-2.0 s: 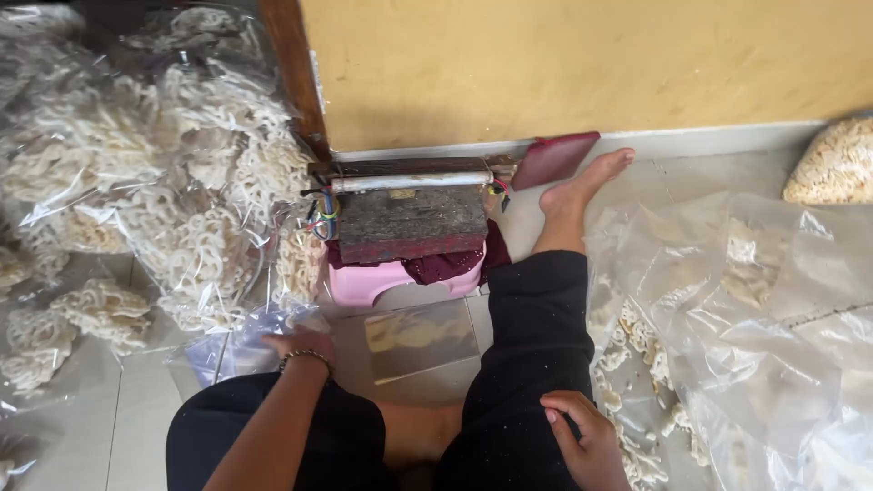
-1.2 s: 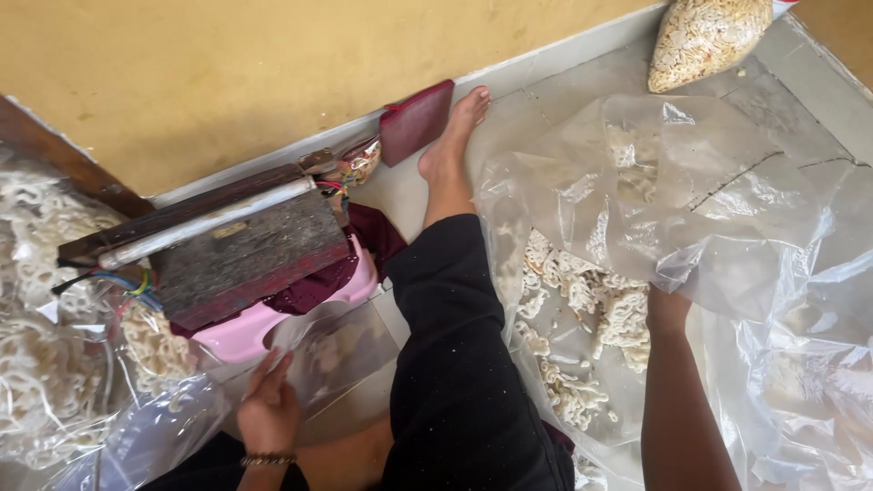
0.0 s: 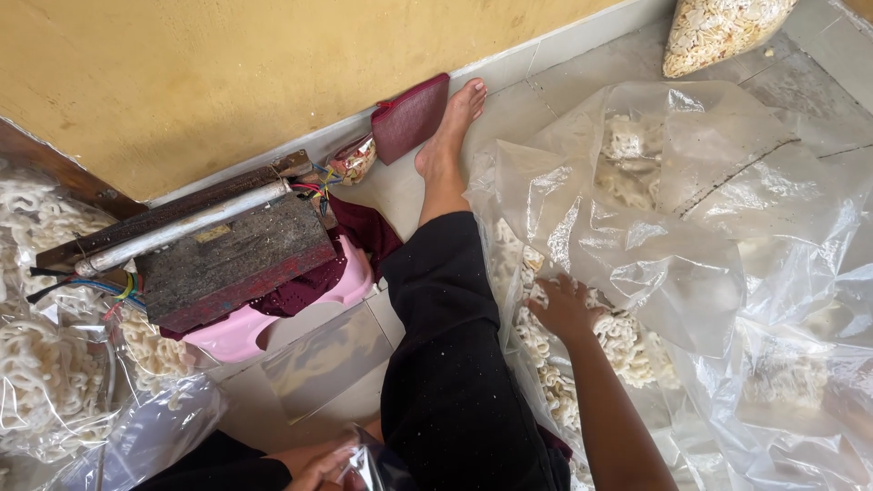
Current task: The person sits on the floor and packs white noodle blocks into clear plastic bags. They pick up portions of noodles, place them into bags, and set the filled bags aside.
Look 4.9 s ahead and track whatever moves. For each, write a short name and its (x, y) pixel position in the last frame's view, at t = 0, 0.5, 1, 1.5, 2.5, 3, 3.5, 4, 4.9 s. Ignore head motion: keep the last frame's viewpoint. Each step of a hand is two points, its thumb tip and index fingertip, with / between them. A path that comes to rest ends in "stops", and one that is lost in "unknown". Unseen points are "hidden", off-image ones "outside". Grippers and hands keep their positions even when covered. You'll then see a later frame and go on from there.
small clear plastic bag: (372, 464) outside outside (362, 480) outside (362, 440) (363, 408) (363, 429) (418, 441)
white curly noodle block: hidden (605, 334) (591, 338) (390, 458) (307, 480) (347, 459) (367, 431) (366, 454) (407, 462)
white curly noodle block: hidden hidden hidden (599, 426) (599, 426) (599, 426) (599, 426) (599, 426) (576, 406)
left hand: (349, 478)/(361, 451) (248, 480)/(251, 462) outside (318, 489)/(330, 449) outside/(314, 460) (355, 478)/(345, 435) (360, 463)/(347, 411) (351, 462)/(351, 455) (396, 460)/(386, 408)
right hand: (526, 299)/(537, 279) (559, 379)/(568, 333) (587, 346)/(609, 350) (396, 480)/(379, 451) outside/(319, 489) (421, 430)/(411, 420) (516, 324)/(525, 300) (588, 314)/(583, 298) (562, 388)/(552, 345)

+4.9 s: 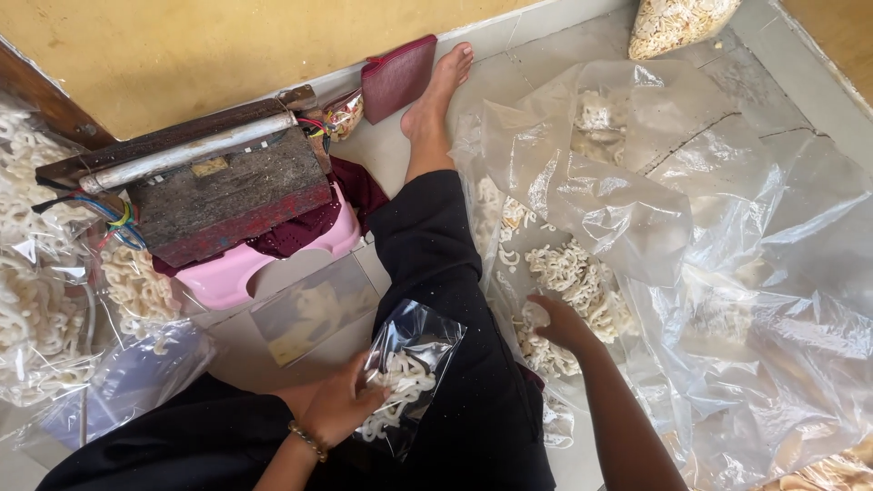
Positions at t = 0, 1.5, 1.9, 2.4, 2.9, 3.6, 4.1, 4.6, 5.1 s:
small clear plastic bag: (406, 375) (407, 374) (411, 429) (394, 408) (391, 412) (408, 439) (399, 404) (350, 374) (321, 376)
white curly noodle block: (397, 393) (382, 392) (373, 423) (355, 428) (379, 448) (402, 464) (405, 447) (374, 415) (351, 420)
white curly noodle block: (548, 344) (449, 336) (476, 442) (387, 440) (370, 413) (408, 419) (393, 394) (346, 351) (304, 369)
left hand: (388, 389)/(377, 347) (376, 414)/(365, 353) (346, 437)/(354, 409) (366, 441)/(339, 389) (397, 461)/(400, 396) (414, 433)/(411, 412) (390, 437)/(385, 375) (341, 401)/(335, 365) (323, 419)/(315, 355)
right hand: (534, 334)/(525, 297) (478, 336)/(474, 313) (531, 451)/(521, 440) (428, 463)/(416, 436) (403, 394)/(401, 376) (411, 392)/(404, 390) (520, 359)/(508, 324) (542, 361)/(540, 347) (524, 287)/(519, 278)

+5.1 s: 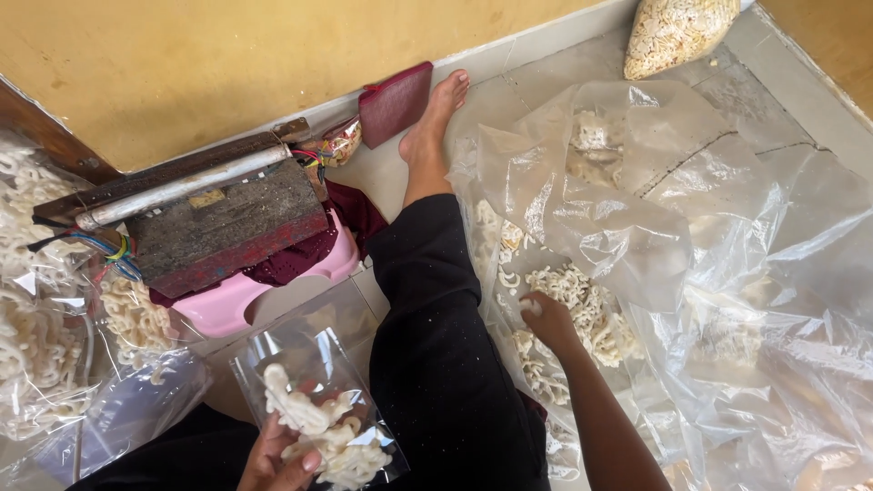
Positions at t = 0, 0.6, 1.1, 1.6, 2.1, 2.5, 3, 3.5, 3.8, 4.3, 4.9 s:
small clear plastic bag: (316, 409) (292, 400) (302, 412) (302, 393) (356, 399) (329, 431) (337, 485) outside (149, 483) (190, 431) (264, 460)
white curly noodle block: (346, 456) (336, 438) (357, 464) hidden hidden hidden outside outside outside outside outside
white curly noodle block: (297, 405) (273, 401) (290, 413) (291, 408) (343, 408) (319, 444) (197, 478) outside (133, 482) (185, 438) (270, 457)
small bunch of white noodle bits: hidden hidden (506, 282) (542, 289) (371, 386) (327, 416) (312, 468) outside (80, 464) (177, 410) hidden
small white noodle fragment: hidden hidden hidden hidden hidden hidden (146, 432) (146, 432) (146, 432) (164, 451) (185, 474)
left hand: (317, 456)/(311, 386) (318, 453)/(274, 376) (297, 457)/(291, 408) (316, 440)/(264, 386) (336, 437)/(316, 392) (347, 460)/(315, 392) (348, 486)/(347, 404) outside outside/(127, 474) (213, 467)/(150, 430) (290, 470)/(279, 410)
right hand: (526, 310)/(521, 301) (511, 280)/(506, 265) (506, 294)/(509, 264) (534, 290)/(534, 281) (392, 375)/(362, 378) (345, 430)/(306, 401) (311, 488)/(288, 454) (424, 459)/(411, 452) (329, 355)/(325, 364) (304, 316)/(300, 313) (244, 440)/(235, 433)

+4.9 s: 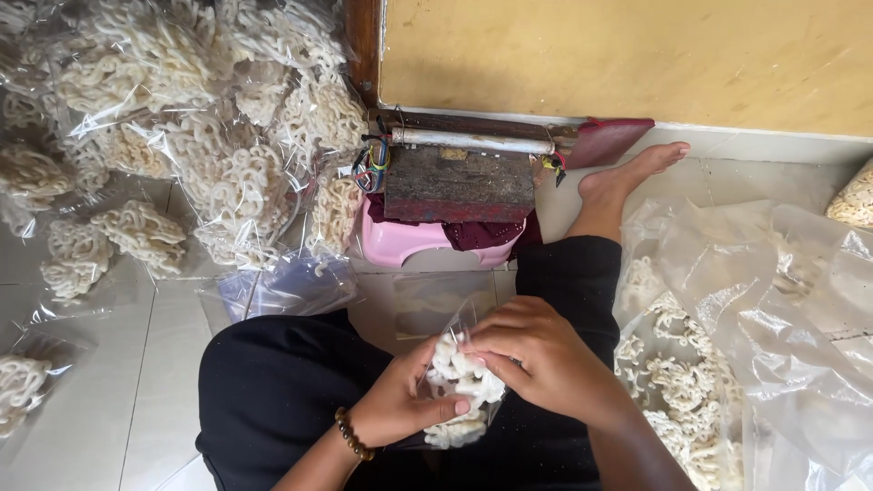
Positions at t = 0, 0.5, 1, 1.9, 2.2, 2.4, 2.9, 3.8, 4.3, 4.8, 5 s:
small clear plastic bag: (461, 382) (466, 383) (476, 366) (489, 224) (470, 215) (471, 218) (470, 210) (445, 351) (425, 391) (388, 434) (429, 451)
white curly noodle block: (454, 427) (459, 411) (466, 391) (486, 241) (470, 249) (471, 251) (471, 242) (436, 378) (438, 439) (404, 484) (469, 469)
white curly noodle block: (467, 382) (469, 374) (473, 364) (489, 220) (470, 206) (470, 207) (468, 197) (448, 341) (429, 374) (392, 416) (399, 457)
left hand: (469, 401)/(468, 348) (467, 380)/(476, 333) (443, 335)/(450, 339) (453, 211)/(459, 212) (439, 163)/(441, 169) (437, 164)/(438, 168) (439, 151)/(441, 156) (430, 303)/(435, 305) (417, 385)/(413, 326) (359, 413)/(363, 381) (247, 410)/(231, 365)
right hand: (469, 358)/(460, 348) (513, 337)/(504, 328) (538, 336)/(545, 347) (537, 198)/(530, 196) (519, 165)/(516, 169) (517, 166)/(515, 169) (512, 160)/(513, 163) (486, 305)/(474, 304) (460, 444)/(458, 380) (421, 472)/(409, 428) (439, 442)/(421, 427)

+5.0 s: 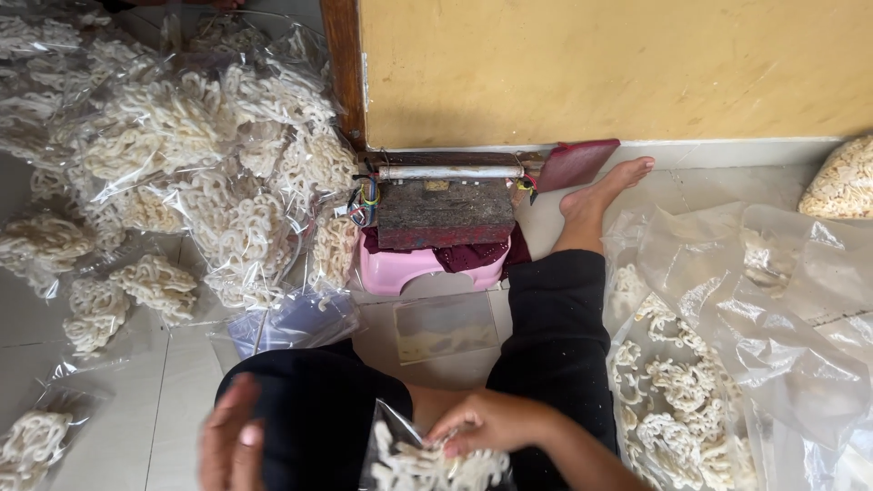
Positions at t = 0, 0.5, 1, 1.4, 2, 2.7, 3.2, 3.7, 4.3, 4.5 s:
small clear plastic bag: (445, 326) (445, 326) (445, 326) (445, 326) (427, 299) (428, 326) (388, 360) (407, 377) (504, 413) (488, 388)
white curly noodle block: hidden hidden hidden hidden hidden hidden (642, 366) (659, 369) (558, 409) (538, 401)
left hand: (261, 428)/(244, 389) (336, 413)/(307, 375) (436, 359)/(427, 324) (420, 358)/(412, 319) (392, 325)/(392, 302) (391, 327)/(390, 323) (391, 347)/(387, 331) (396, 382)/(410, 360) (471, 382)/(486, 381) (451, 372)/(477, 355)
right hand: (443, 448)/(425, 437) (456, 364)/(445, 339) (721, 458)/(730, 453) (763, 441)/(765, 464) (693, 383)/(708, 399) (636, 380)/(677, 362) (655, 357)/(696, 368) (659, 375)/(692, 382) (579, 415)/(566, 391) (552, 399)/(547, 387)

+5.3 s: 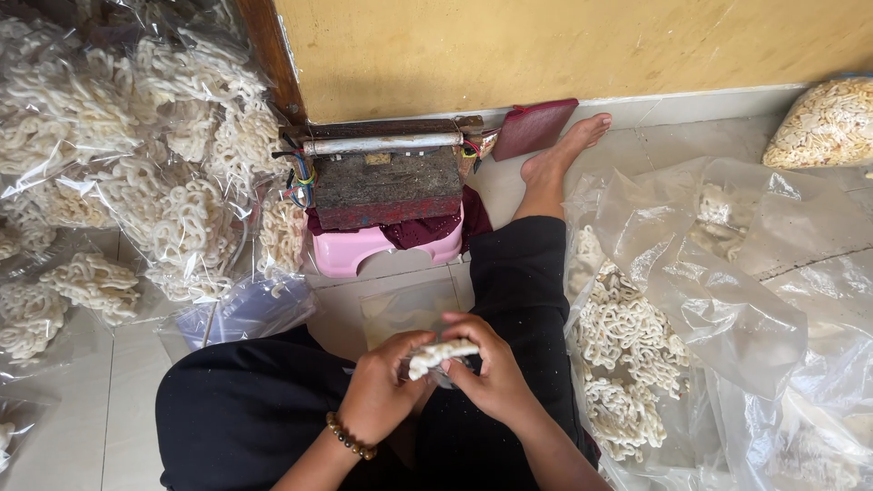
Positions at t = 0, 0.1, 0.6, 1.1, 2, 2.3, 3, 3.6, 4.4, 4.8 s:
small clear plastic bag: (443, 368) (439, 369) (425, 390) (446, 415) (479, 422) (469, 424) (447, 443) (447, 407) (452, 386) (424, 372)
white curly noodle block: (441, 356) (433, 356) (420, 389) (430, 433) (464, 442) (453, 456) (437, 471) (442, 427) (446, 412) hidden
white curly noodle block: hidden hidden (664, 341) (664, 341) (528, 336) (488, 379) (466, 425) (456, 393) (455, 372) (429, 368)
left hand: (430, 376)/(434, 337) (429, 376)/(431, 336) (406, 374)/(427, 355) (410, 429)/(428, 405) (474, 417)/(489, 389) (465, 415)/(481, 378) (457, 414)/(475, 395) (453, 383)/(461, 372) (452, 390)/(451, 339) (430, 388)/(443, 341)
right hand: (445, 360)/(445, 336) (450, 360)/(446, 341) (440, 400)/(452, 401) (579, 345)/(575, 333) (555, 337)/(568, 291) (518, 363)/(504, 355) (480, 406)/(473, 410) (476, 379)/(470, 370) (492, 350)/(487, 341) (485, 351)/(467, 355)

